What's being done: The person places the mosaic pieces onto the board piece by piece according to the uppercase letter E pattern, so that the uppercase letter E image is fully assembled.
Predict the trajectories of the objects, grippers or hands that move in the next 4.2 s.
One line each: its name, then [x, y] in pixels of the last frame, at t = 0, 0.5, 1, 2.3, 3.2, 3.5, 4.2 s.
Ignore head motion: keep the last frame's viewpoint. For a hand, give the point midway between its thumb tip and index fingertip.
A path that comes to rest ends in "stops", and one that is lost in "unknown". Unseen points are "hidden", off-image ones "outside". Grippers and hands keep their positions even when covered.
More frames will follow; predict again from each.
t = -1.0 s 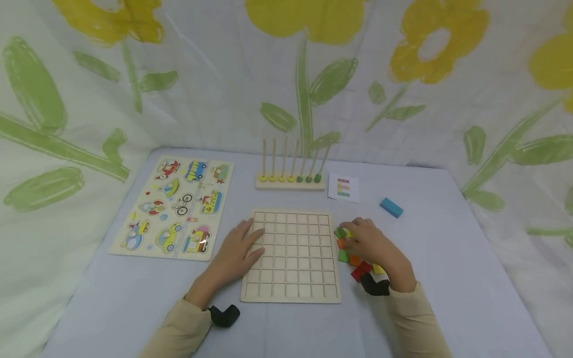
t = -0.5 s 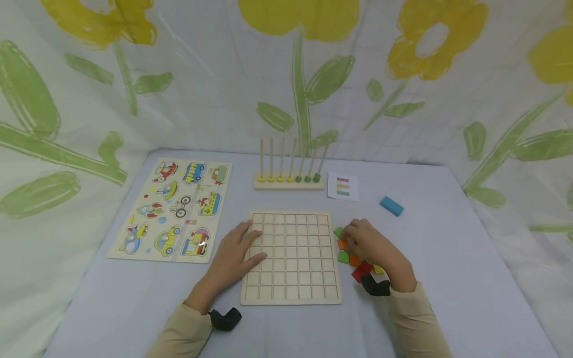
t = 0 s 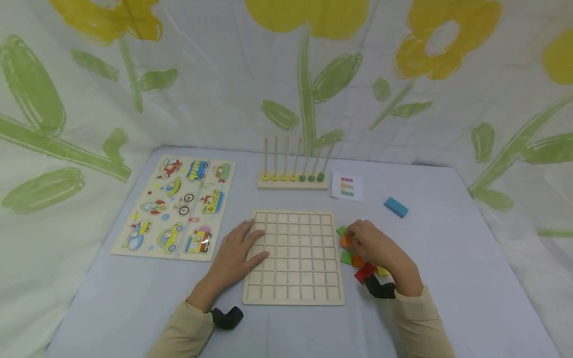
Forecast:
orange square tile: [346, 242] [297, 228] [282, 228] stops
yellow square tile: hidden [355, 234] [355, 234] [355, 234] [356, 229] [337, 226] [294, 228]
right hand: [341, 243] [294, 231] [278, 229] [347, 227] [352, 230] [334, 229] [292, 230]

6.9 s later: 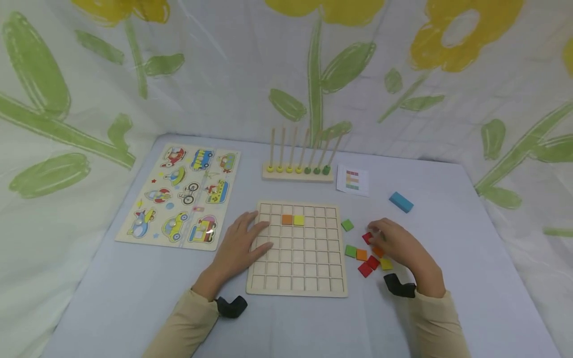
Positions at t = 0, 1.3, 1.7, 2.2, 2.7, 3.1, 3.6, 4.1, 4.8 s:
red square tile: [368, 238] [343, 223] [314, 221] [309, 221] stops
right hand: [365, 236] [339, 229] [313, 225] [307, 225] [306, 225] [307, 224] [337, 224] [343, 229] [348, 225]

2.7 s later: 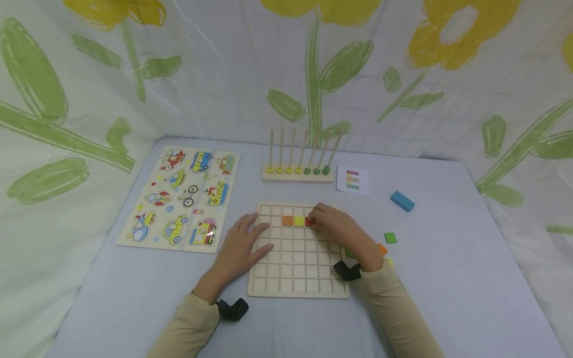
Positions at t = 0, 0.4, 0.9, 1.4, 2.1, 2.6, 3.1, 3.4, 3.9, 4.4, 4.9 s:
green square tile: [347, 225] [347, 225] [347, 225] [348, 225] [352, 223] [311, 227] [289, 231] stops
right hand: [306, 225] [308, 225] [338, 224] [344, 229] [349, 225] [310, 229] [288, 234] [285, 235] [285, 236] [316, 233] [379, 234]

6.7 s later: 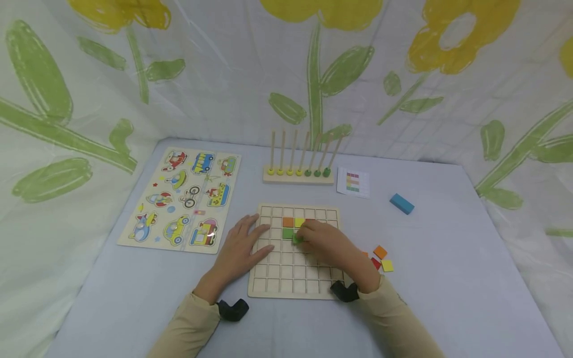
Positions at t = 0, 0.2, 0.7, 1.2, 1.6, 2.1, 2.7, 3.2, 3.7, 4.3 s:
orange square tile: [380, 252] [380, 252] [380, 252] [380, 252] [379, 252] [379, 251] [380, 245] [355, 233] [320, 238] [300, 244]
right hand: [295, 244] [288, 247] [284, 250] [285, 248] [335, 231] [372, 251] [376, 248] [353, 240] [317, 245] [297, 249]

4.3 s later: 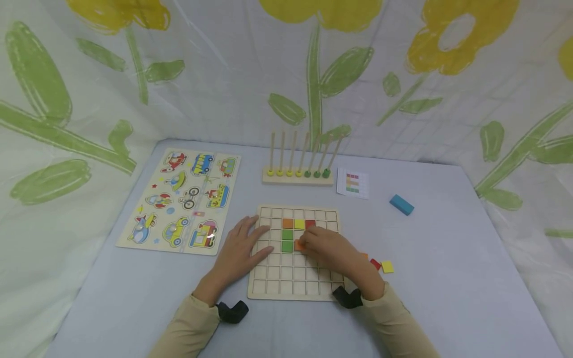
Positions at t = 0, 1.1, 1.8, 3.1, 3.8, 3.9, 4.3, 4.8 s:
yellow square tile: [388, 267] [388, 267] hidden [377, 253] [319, 245] [316, 245] [313, 246] [312, 247]
right hand: [297, 250] [301, 252] [376, 263] [373, 257] [319, 249] [315, 249] [311, 249] [309, 250]

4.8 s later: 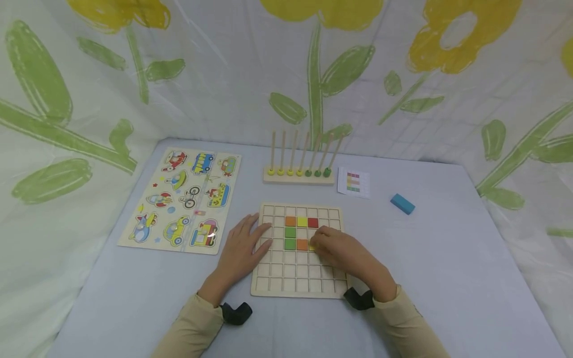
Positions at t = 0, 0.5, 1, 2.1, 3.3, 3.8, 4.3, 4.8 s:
orange square tile: hidden hidden [363, 256] [352, 242] [290, 257] stops
right hand: [310, 250] [314, 248] [358, 255] [348, 248] [287, 260] [289, 260] [342, 256] [351, 256]

